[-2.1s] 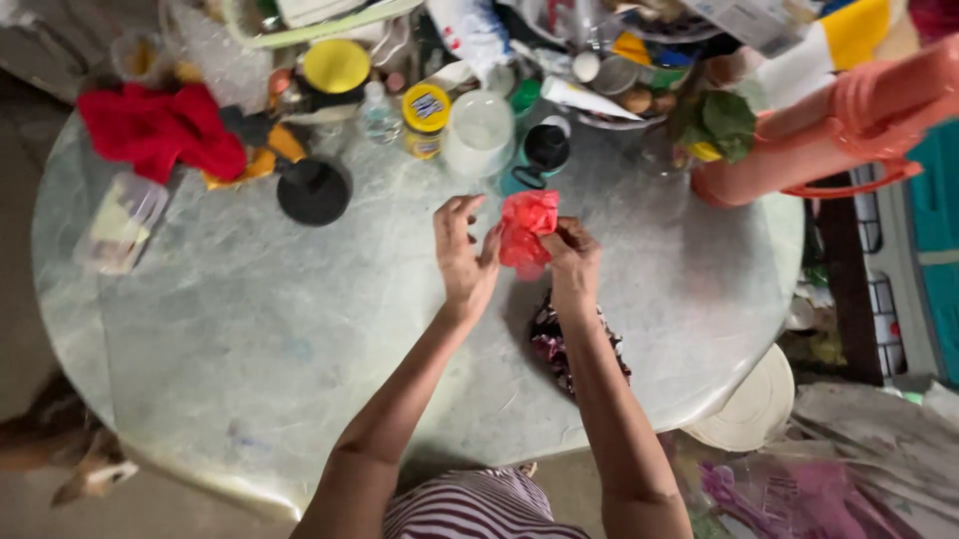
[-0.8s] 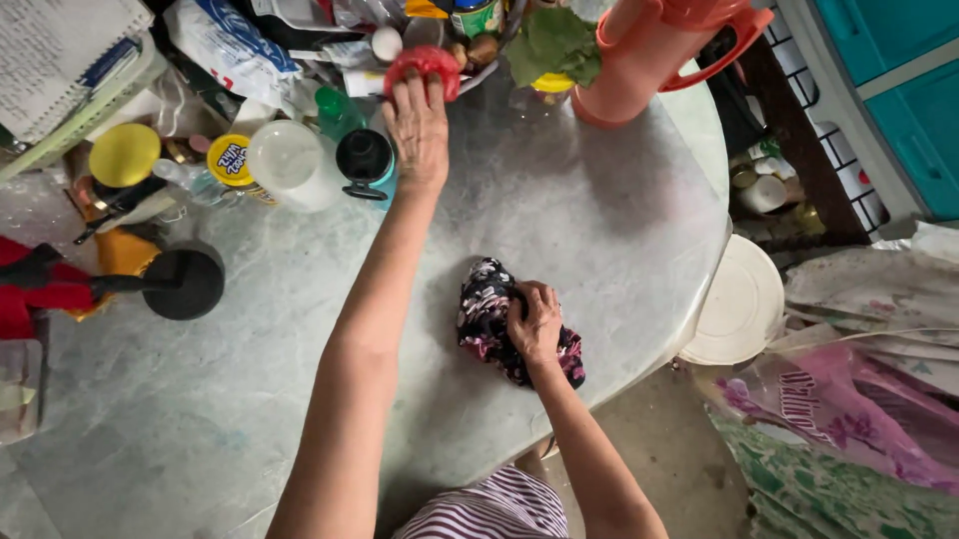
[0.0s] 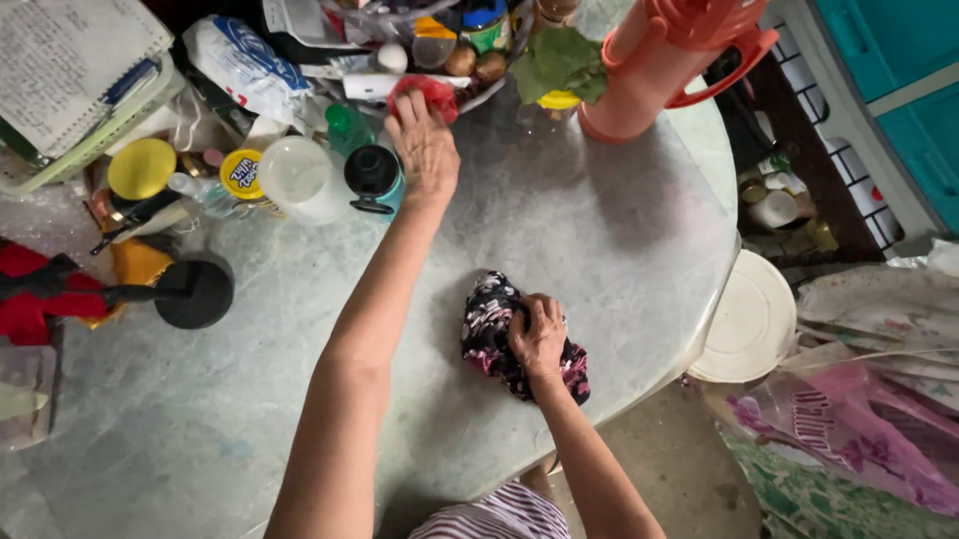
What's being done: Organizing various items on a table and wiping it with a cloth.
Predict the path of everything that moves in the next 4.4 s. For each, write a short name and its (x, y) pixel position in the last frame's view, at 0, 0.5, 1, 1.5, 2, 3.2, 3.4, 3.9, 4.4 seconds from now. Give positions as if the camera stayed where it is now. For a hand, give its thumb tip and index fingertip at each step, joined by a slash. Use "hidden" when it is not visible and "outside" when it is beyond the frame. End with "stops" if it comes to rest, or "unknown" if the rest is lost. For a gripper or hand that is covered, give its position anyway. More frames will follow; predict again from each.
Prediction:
red plastic bag: (424, 99) (419, 80) (419, 65) (423, 65) (430, 86) (427, 100) stops
left hand: (441, 129)/(429, 103) (454, 159)/(443, 105) (470, 121)/(440, 101) (444, 126)/(440, 87) (453, 119)/(442, 89) (402, 33)/outside (409, 26)/outside outside outside
right hand: (518, 310)/(522, 298) (520, 311)/(528, 293) (474, 369)/(489, 315) (475, 365)/(490, 317) (478, 368)/(491, 318) (465, 321)/(482, 274) (436, 164)/(441, 106) (458, 84)/(450, 29) (477, 66)/(484, 5)

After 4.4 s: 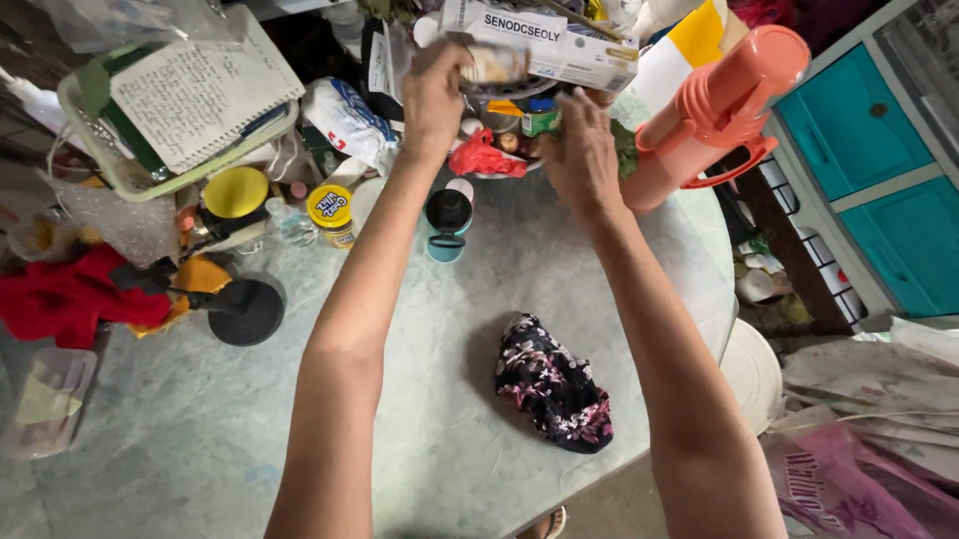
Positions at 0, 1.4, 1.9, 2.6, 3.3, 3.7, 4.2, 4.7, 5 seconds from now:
black floral cloth: (551, 383) (551, 383) (551, 383) (567, 366) (675, 298) (636, 305) (520, 390) (492, 366) (429, 329)
teal water bottle with black lid: (447, 223) (447, 223) (447, 223) (447, 223) (447, 223) (447, 223) (444, 217) (407, 263) (320, 280)
small snack packet: (493, 64) (508, 89) (508, 80) hidden hidden hidden hidden hidden hidden
left hand: (451, 73)/(466, 63) (484, 87)/(487, 65) (481, 102)/(479, 66) (543, 349)/(532, 326) (695, 274)/(686, 257) (622, 278)/(615, 263) (472, 236)/(422, 224) (435, 273)/(387, 265) (353, 282)/(306, 281)
right hand: (547, 138)/(560, 95) (573, 161)/(562, 163) (572, 201)/(570, 195) (525, 405)/(525, 358) (663, 294)/(684, 271) (603, 301)/(612, 279) (494, 425)/(481, 403) (454, 389)/(437, 365) (388, 342)/(375, 321)

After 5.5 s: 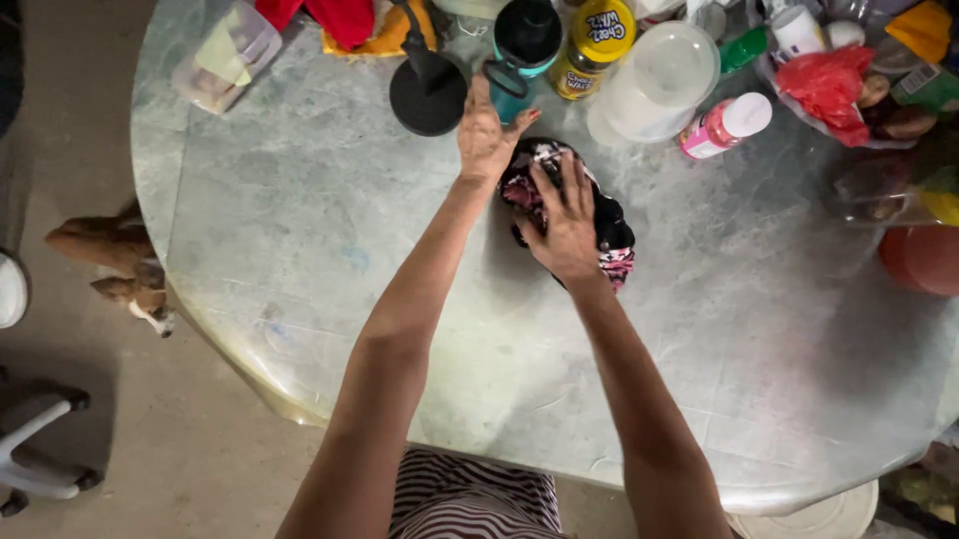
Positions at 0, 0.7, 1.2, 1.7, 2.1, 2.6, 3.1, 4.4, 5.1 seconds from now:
black floral cloth: (569, 213) (496, 203) (273, 254) (438, 348) (672, 381) (829, 379) (812, 382) (815, 366) (754, 474)
teal water bottle with black lid: (518, 57) (516, 94) stops
large coral thermos jug: (922, 256) (922, 256) (922, 256) (922, 256) (922, 256) (922, 256) outside (953, 196) (953, 196)
left hand: (536, 109)/(479, 64) (490, 219)/(487, 189) (263, 279)/(248, 260) (437, 380)/(433, 358) (669, 416)/(673, 399) (840, 380)/(852, 364) (850, 375)/(870, 354) (823, 382)/(840, 365) (797, 494)/(800, 484)
right hand: (524, 217)/(541, 168) (469, 265)/(482, 227) (299, 331)/(282, 292) (450, 426)/(443, 397) (650, 458)/(672, 431) (849, 409)/(881, 393) (939, 256)/outside (808, 435)/(866, 425) (763, 534)/(804, 527)

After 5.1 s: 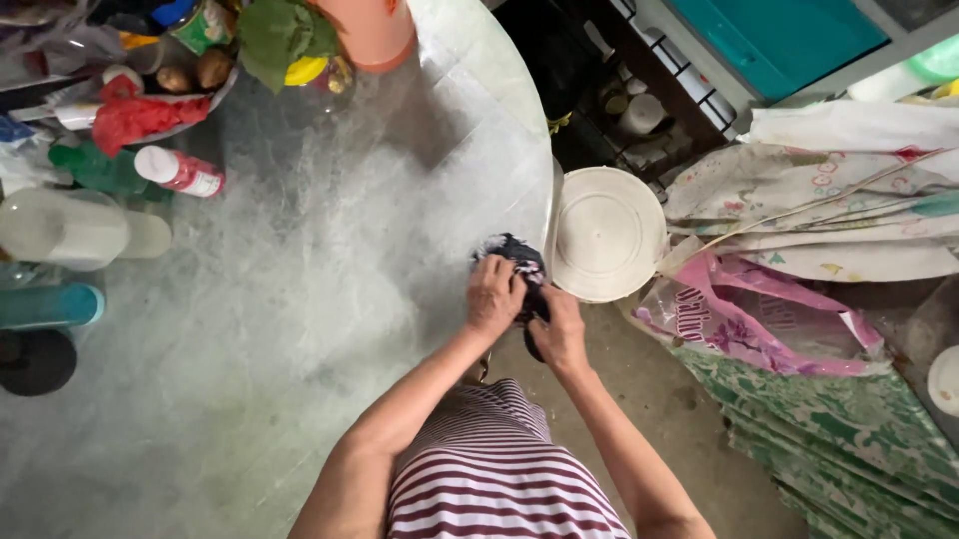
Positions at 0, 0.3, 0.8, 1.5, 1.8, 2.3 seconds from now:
black floral cloth: (514, 281) (541, 246) (476, 128) (483, 151) stops
left hand: (517, 273)/(511, 266) (529, 228)/(522, 217) (478, 119)/(464, 85) (599, 290)/(612, 261) (649, 387)/(675, 365) (763, 522)/(804, 516)
right hand: (537, 315)/(543, 285) (551, 278)/(565, 239) (495, 156)/(518, 110) (599, 298)/(653, 280) (648, 392)/(714, 393) (753, 518)/outside

